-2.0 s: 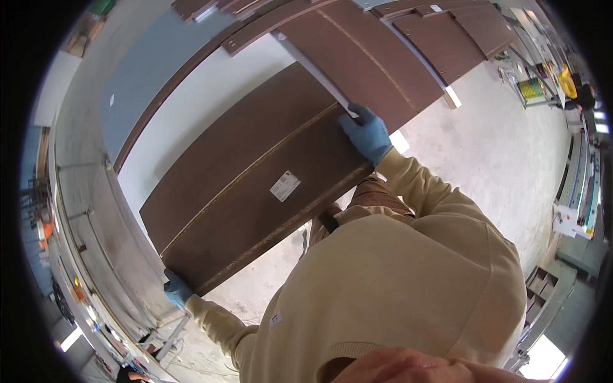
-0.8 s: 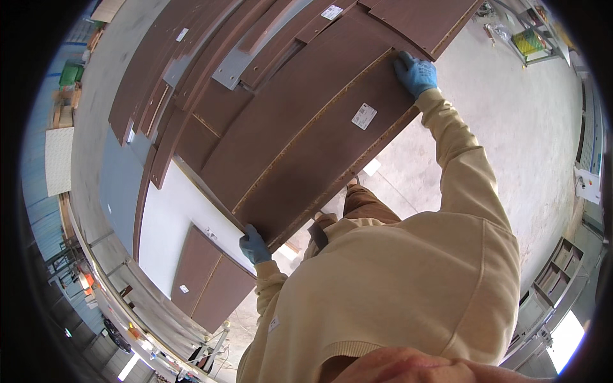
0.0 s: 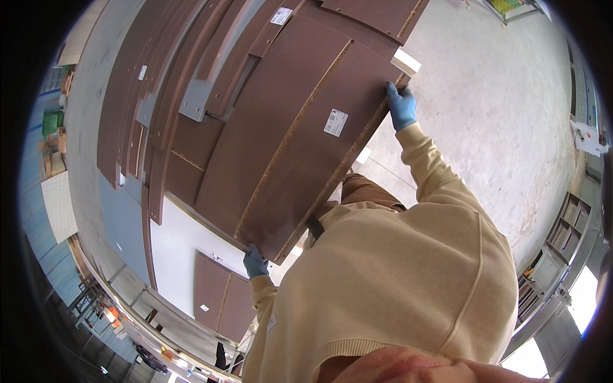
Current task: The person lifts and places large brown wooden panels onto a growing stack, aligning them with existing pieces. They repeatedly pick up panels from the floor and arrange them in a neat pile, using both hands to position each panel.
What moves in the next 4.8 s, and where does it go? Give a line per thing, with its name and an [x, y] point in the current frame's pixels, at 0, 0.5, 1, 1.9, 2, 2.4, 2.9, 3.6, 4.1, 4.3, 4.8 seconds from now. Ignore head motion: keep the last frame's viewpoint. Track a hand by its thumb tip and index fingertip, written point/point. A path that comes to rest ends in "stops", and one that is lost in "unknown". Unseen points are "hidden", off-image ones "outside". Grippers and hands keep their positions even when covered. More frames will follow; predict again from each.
large brown grooved panel: [292, 134] [288, 136] [322, 78] [331, 40] [331, 40] [331, 40] [331, 40] [331, 40] [303, 140] [301, 125] [294, 113]
long narrow brown strip with label: [283, 13] [283, 13] outside outside outside outside outside outside outside stops
left hand: [248, 243]/[258, 247] [236, 216]/[236, 222] [261, 61]/[250, 73] [251, 51]/[244, 73] [249, 50]/[247, 69] [246, 45]/[253, 59] [232, 35]/[224, 40] [214, 72]/[211, 83] [288, 226]/[302, 243] [297, 222]/[301, 214] [307, 207]/[305, 200]
right hand: [387, 85]/[393, 85] [388, 77]/[389, 81] [405, 70]/[414, 84] outside outside outside outside outside [377, 57]/[361, 43] [395, 82]/[371, 66] [390, 74]/[360, 55]

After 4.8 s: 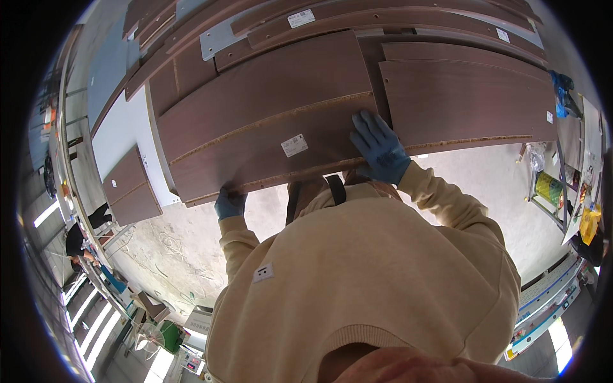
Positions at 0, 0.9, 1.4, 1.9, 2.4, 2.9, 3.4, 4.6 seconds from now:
large brown grooved panel: [268, 121] [271, 118] [268, 117] [263, 118] [272, 115] [280, 109] [278, 112] [284, 106]
left hand: [225, 186]/[228, 180] [232, 183]/[233, 181] [235, 181]/[237, 180] [235, 178]/[235, 177] [225, 179]/[234, 181] stops
right hand: [360, 169]/[354, 134] [366, 162]/[359, 133] [369, 158]/[367, 130] [371, 157]/[366, 130] [374, 160]/[378, 127] [390, 155]/[411, 124] [385, 158]/[402, 127] [389, 155]/[400, 128]

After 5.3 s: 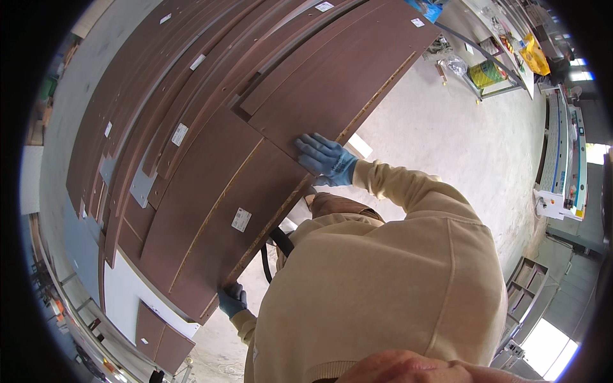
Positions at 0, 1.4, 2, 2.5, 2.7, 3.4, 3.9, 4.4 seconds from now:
large brown grooved panel: [218, 203] [198, 266] [188, 262] stops
left hand: [216, 285]/[228, 284] [214, 302]/[219, 295] [207, 332]/[211, 327] [191, 338]/[192, 331] [193, 339]/[197, 334] [181, 353]/[180, 347] [180, 349]/[181, 345] [178, 355]/[177, 350]
right hand: [314, 183]/[302, 157] [236, 289]/[215, 275] [234, 284]/[214, 276] [237, 284]/[217, 273] [224, 295]/[205, 282] [192, 333]/[176, 323] [188, 331]/[174, 320] [187, 328]/[172, 318]

